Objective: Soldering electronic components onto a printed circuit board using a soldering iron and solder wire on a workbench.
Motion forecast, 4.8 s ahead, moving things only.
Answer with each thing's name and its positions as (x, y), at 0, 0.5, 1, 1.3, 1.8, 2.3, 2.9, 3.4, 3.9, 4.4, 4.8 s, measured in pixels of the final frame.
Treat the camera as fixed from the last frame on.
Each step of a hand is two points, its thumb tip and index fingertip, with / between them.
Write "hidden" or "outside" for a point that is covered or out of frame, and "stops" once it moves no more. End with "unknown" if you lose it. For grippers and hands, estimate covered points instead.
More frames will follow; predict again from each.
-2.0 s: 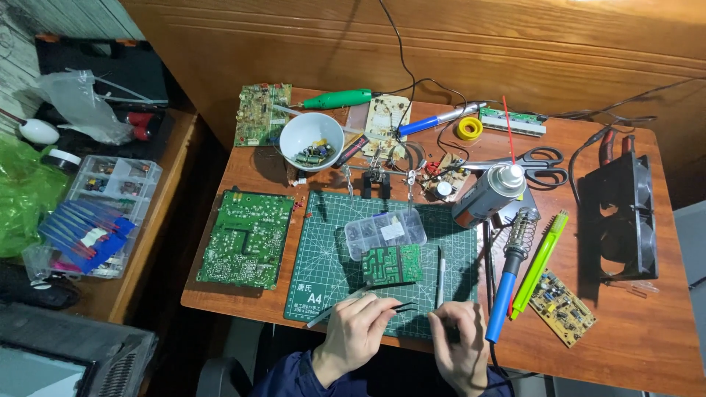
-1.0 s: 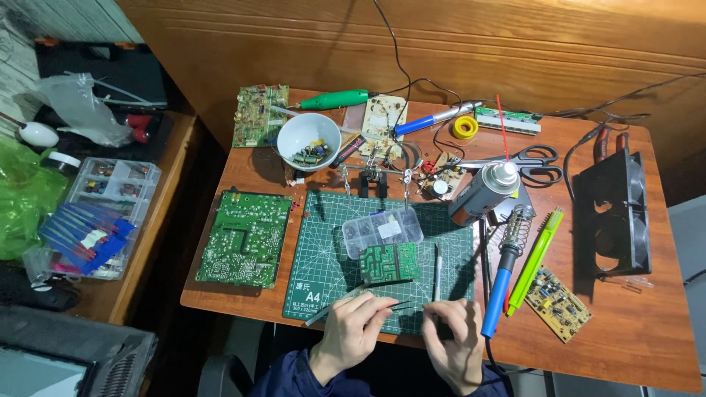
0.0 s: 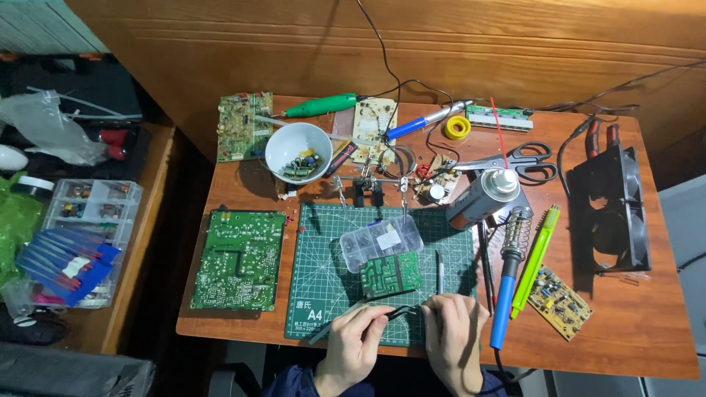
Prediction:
black tweezers: (393, 313) (394, 316) (394, 317) (395, 316) (391, 316) (382, 314) (378, 262) (380, 257) (380, 261) stops
blue-handled soldering iron: (507, 280) (507, 280) (507, 280) (507, 280) (507, 280) (508, 279) (490, 322) (478, 283) (465, 285) (456, 289) (454, 290)
left hand: (383, 317)/(393, 310) (385, 320)/(395, 312) (386, 319)/(393, 313) (388, 318)/(393, 314) (385, 318)/(391, 316) (378, 321)/(384, 313) (375, 267)/(377, 262) (379, 261)/(379, 253) stops
right hand: (425, 308)/(427, 310) (420, 308)/(421, 309) (428, 315)/(426, 317) (426, 315)/(427, 315) (441, 314)/(444, 310) (477, 291)/(536, 271) (497, 337)/(494, 323) (478, 282)/(458, 260) (472, 284)/(463, 281) (460, 286)/(451, 284) (452, 288)/(452, 288)

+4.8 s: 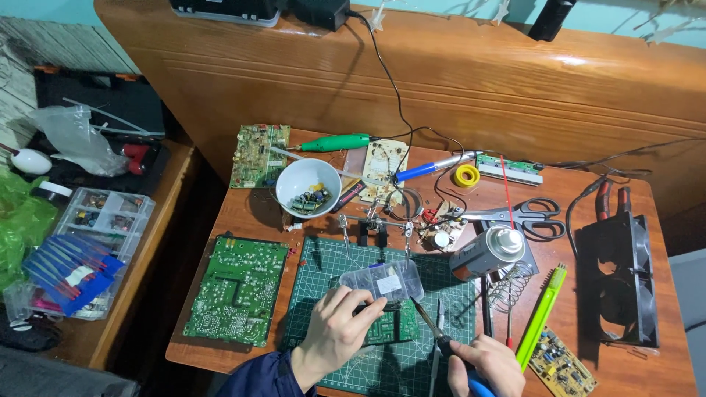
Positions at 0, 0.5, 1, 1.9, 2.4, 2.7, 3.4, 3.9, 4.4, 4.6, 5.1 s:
right hand: (449, 348)/(449, 347) (454, 346)/(458, 365) (449, 346)/(460, 370) (440, 344)/(445, 361) stops

